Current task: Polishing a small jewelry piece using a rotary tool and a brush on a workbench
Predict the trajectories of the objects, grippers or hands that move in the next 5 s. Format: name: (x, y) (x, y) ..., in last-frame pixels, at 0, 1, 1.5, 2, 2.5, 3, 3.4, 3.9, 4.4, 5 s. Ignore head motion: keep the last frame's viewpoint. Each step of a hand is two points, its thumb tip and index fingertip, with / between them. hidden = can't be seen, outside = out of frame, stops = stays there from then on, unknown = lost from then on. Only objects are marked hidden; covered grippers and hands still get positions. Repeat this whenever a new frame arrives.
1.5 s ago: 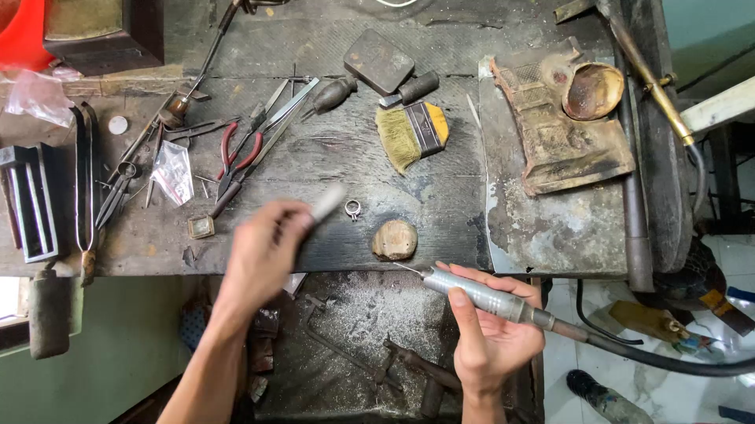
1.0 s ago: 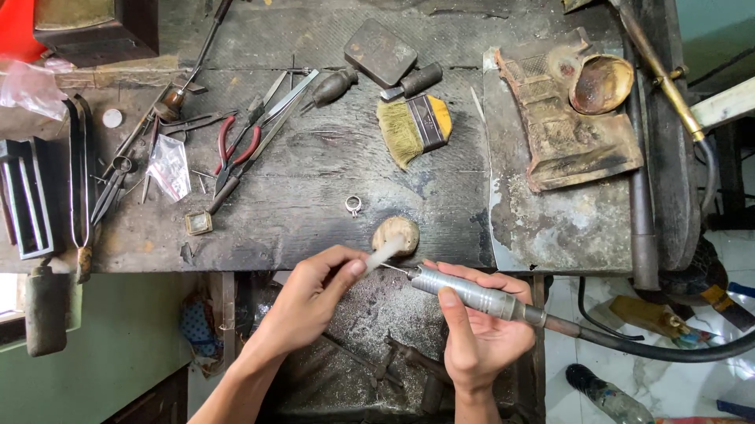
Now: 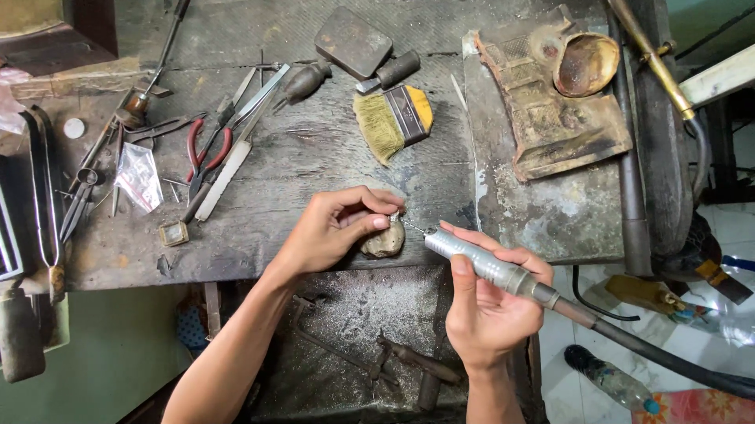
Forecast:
silver rotary tool handpiece: (484, 263) (463, 264) (464, 265) (472, 261) (472, 260) (464, 262) (463, 265) (487, 266) (472, 265) (465, 267)
right hand: (458, 259)/(496, 255) (428, 249)/(458, 244) (423, 247)/(450, 240) (435, 247)/(464, 240) (437, 247)/(466, 237) (424, 242)/(453, 236) (422, 247)/(448, 238) (456, 255)/(498, 253) (441, 255)/(479, 254) (424, 252)/(456, 245)

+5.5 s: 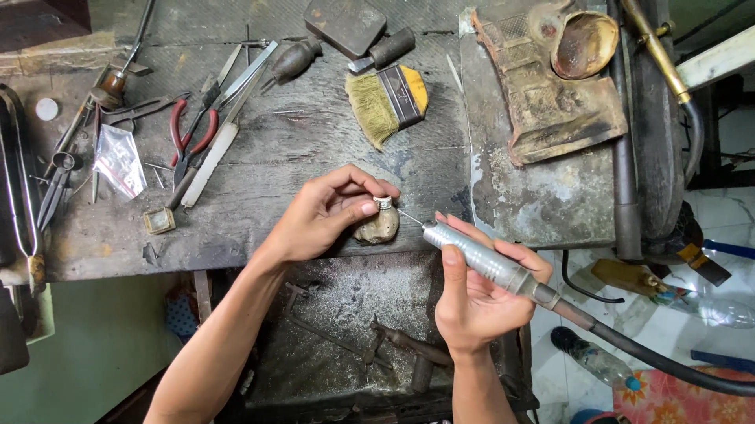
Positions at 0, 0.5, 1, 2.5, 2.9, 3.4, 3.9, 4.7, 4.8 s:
silver rotary tool handpiece: (481, 258) (484, 266) (483, 265) (490, 258) (489, 246) (472, 244) (463, 243) stops
small silver ring: (382, 203) (357, 188) (354, 186) (369, 193) (375, 196) (378, 200) stops
left hand: (376, 204)/(380, 198) (340, 181)/(347, 180) (340, 178)/(340, 184) (360, 202)/(360, 190) (368, 211)/(371, 185) (373, 207)/(384, 192) stops
right hand: (453, 248)/(496, 248) (454, 255)/(502, 258) (458, 254)/(502, 254) (465, 251)/(520, 248) (471, 243)/(524, 232) (449, 243)/(487, 236) (438, 240)/(475, 236) stops

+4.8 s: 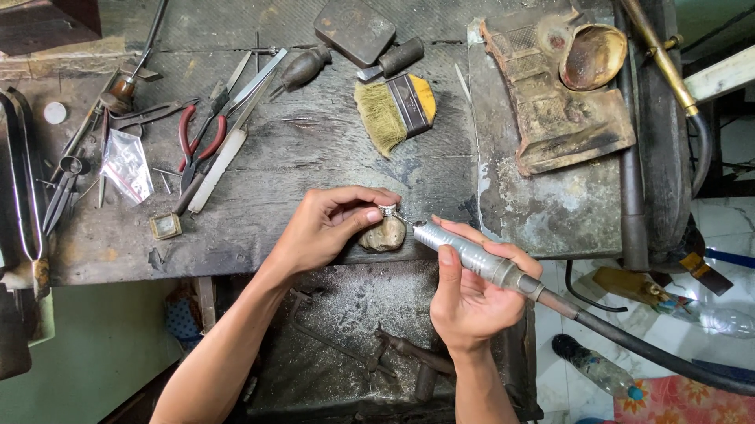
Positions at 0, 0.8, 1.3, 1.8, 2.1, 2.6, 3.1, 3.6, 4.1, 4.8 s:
right hand: (447, 250)/(487, 250) (448, 249)/(487, 248) (436, 242)/(474, 237) (430, 244)/(464, 237) (431, 242)/(463, 237) (434, 242)/(463, 235) (433, 241)/(460, 235) (432, 242)/(461, 235) (450, 248)/(484, 241) (434, 238)/(465, 233)

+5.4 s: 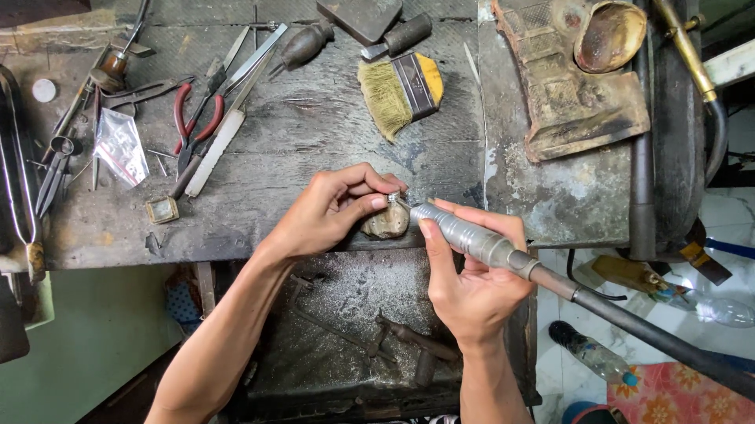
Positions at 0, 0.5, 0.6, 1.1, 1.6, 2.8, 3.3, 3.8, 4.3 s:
silver rotary tool handpiece: (467, 237) (495, 242) (489, 237) (484, 238) (480, 239) (465, 241) (464, 241) (465, 241) (469, 247)
right hand: (426, 224)/(460, 211) (466, 238)/(505, 229) (469, 238)/(499, 226) (463, 235)/(492, 227) (459, 237)/(490, 229) (429, 231)/(481, 239) (425, 228)/(451, 212) stops

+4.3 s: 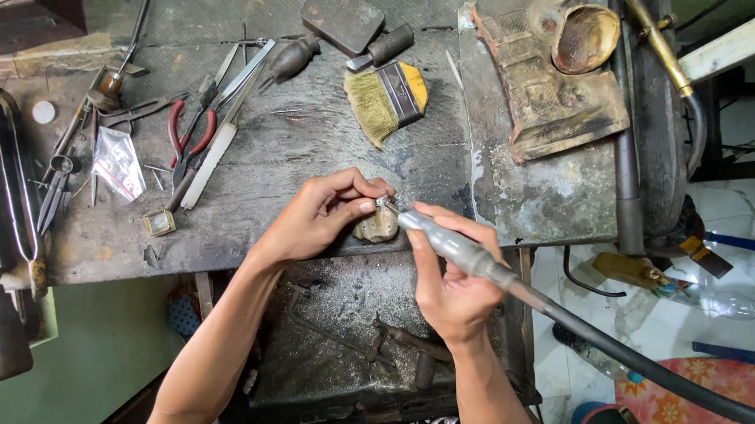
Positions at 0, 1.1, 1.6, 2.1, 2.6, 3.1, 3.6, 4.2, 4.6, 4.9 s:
silver rotary tool handpiece: (453, 246) (458, 240) (452, 240) (453, 236) (506, 252) (507, 245) stops
small silver ring: (382, 201) (381, 203) (379, 203) (380, 203) (380, 200) (366, 185) (357, 183) (348, 186) (329, 191) (329, 191)
left hand: (373, 207)/(379, 200) (373, 205)/(368, 208) (376, 208)/(378, 204) (374, 207)/(379, 201) (371, 206)/(381, 195) (353, 190)/(361, 174) (341, 180)/(356, 174) (347, 196)/(344, 161) (353, 258)/(344, 244) (272, 210)/(272, 202)
right hand: (410, 233)/(432, 218) (423, 231)/(445, 218) (407, 228)/(432, 212) (407, 225)/(429, 210) (465, 237)/(487, 219) (479, 237)/(512, 226) (475, 235)/(515, 222) (478, 235)/(522, 221) stops

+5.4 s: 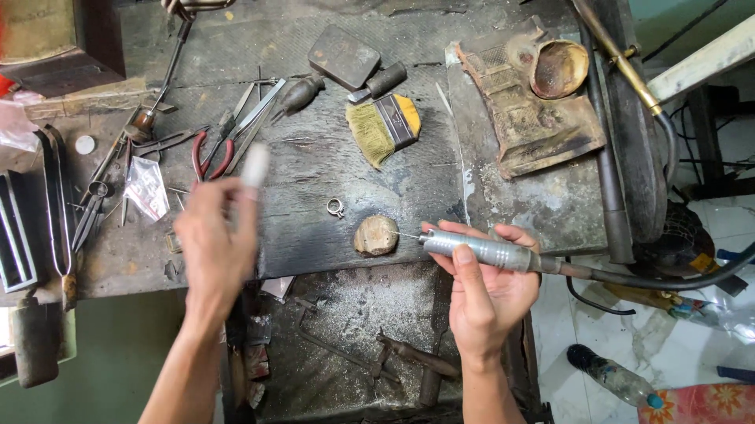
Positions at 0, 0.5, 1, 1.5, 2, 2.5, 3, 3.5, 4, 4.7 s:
silver rotary tool handpiece: (483, 251) (461, 258) (475, 250) (484, 244) (469, 240) (461, 244) (457, 242) stops
small silver ring: (335, 207) (335, 207) (335, 207) (381, 215) stops
white wax stick: (251, 174) (370, 229) (235, 177) stops
left hand: (248, 193)/(241, 185) (353, 247)/(362, 248) (344, 234)/(337, 191) (375, 220)/(385, 206) (371, 216)/(382, 211) stops
right hand: (459, 250)/(495, 232) (437, 257)/(471, 241) (453, 249)/(494, 227) (460, 242)/(503, 224) (454, 239)/(488, 232) (441, 240)/(474, 235) (437, 237)/(470, 234) stops

